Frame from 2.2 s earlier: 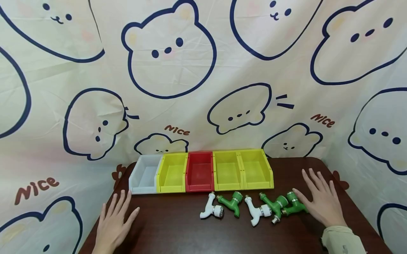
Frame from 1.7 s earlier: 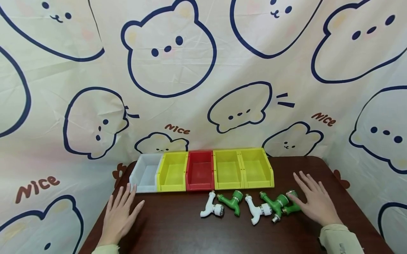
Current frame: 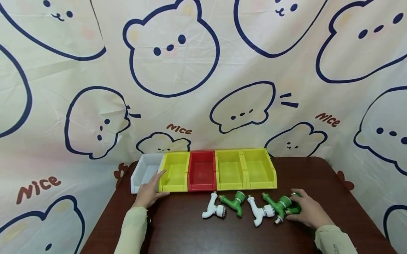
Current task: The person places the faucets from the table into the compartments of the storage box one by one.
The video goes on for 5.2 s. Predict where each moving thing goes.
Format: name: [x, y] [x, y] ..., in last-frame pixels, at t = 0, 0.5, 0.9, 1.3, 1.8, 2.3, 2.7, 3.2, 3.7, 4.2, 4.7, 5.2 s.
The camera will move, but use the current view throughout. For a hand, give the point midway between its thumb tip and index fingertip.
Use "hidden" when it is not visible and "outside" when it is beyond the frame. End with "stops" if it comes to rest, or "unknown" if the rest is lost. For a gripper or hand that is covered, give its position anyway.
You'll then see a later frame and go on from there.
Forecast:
green plastic faucet: [294, 207] [297, 199] [285, 180] [275, 173] [270, 168] [266, 166] [263, 166] [260, 163] [258, 163] [258, 159] [257, 162] [256, 168]
right hand: [282, 210] [285, 201] [271, 187] [264, 177] [260, 174] [255, 171] [251, 170] [252, 172] [250, 170] [251, 162] [250, 167] [249, 173]

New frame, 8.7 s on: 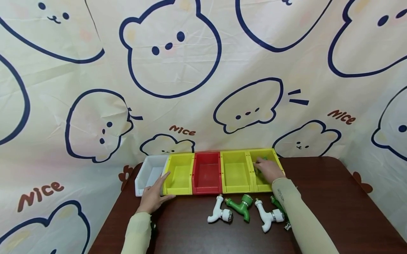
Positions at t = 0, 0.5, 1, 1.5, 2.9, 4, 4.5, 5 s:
green faucet with metal nozzle: [280, 209] [280, 209] [280, 209] [280, 209] [280, 209] [280, 209] [280, 209] [289, 212]
right hand: [253, 168] [253, 169] [253, 170] [253, 169] [253, 170] [274, 162] [278, 193] [282, 216]

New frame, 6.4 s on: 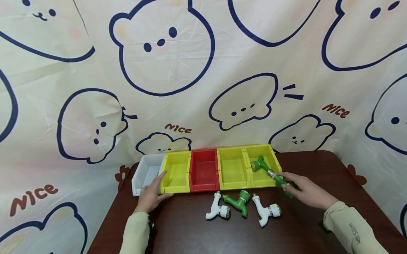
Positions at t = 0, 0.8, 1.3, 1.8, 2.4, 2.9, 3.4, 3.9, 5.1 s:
green faucet with metal nozzle: [282, 183] [281, 181] [284, 171] [282, 168] [257, 165] [236, 158] [230, 159] stops
right hand: [274, 180] [275, 179] [276, 173] [274, 172] [249, 167] [228, 160] [224, 160] [222, 158] [222, 165]

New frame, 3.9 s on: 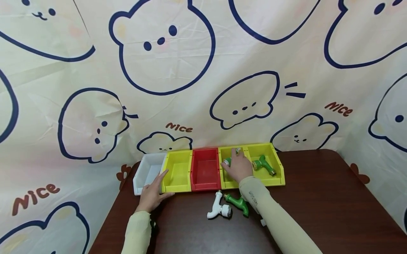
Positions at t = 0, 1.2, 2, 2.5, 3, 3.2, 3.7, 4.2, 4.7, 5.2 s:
green faucet with metal nozzle: [230, 159] [231, 161] [230, 162] [230, 163] [230, 162] [230, 162] [230, 162] [230, 163] [229, 165] [235, 166]
right hand: [223, 157] [223, 164] [225, 167] [226, 165] [226, 165] [227, 165] [227, 165] [226, 165] [225, 162] [235, 157]

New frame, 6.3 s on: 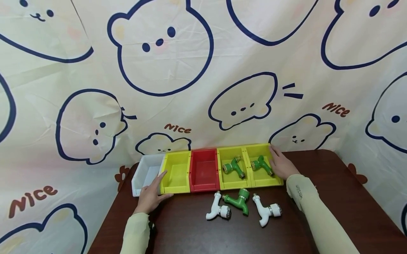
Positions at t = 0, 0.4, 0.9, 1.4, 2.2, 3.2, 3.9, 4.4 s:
white plastic faucet: [217, 208] [217, 208] [217, 208] [217, 208] [219, 207] [217, 199] [216, 193] [212, 188]
left hand: [165, 182] [165, 182] [175, 178] [218, 204] [225, 213] [219, 202] [213, 195] [213, 192]

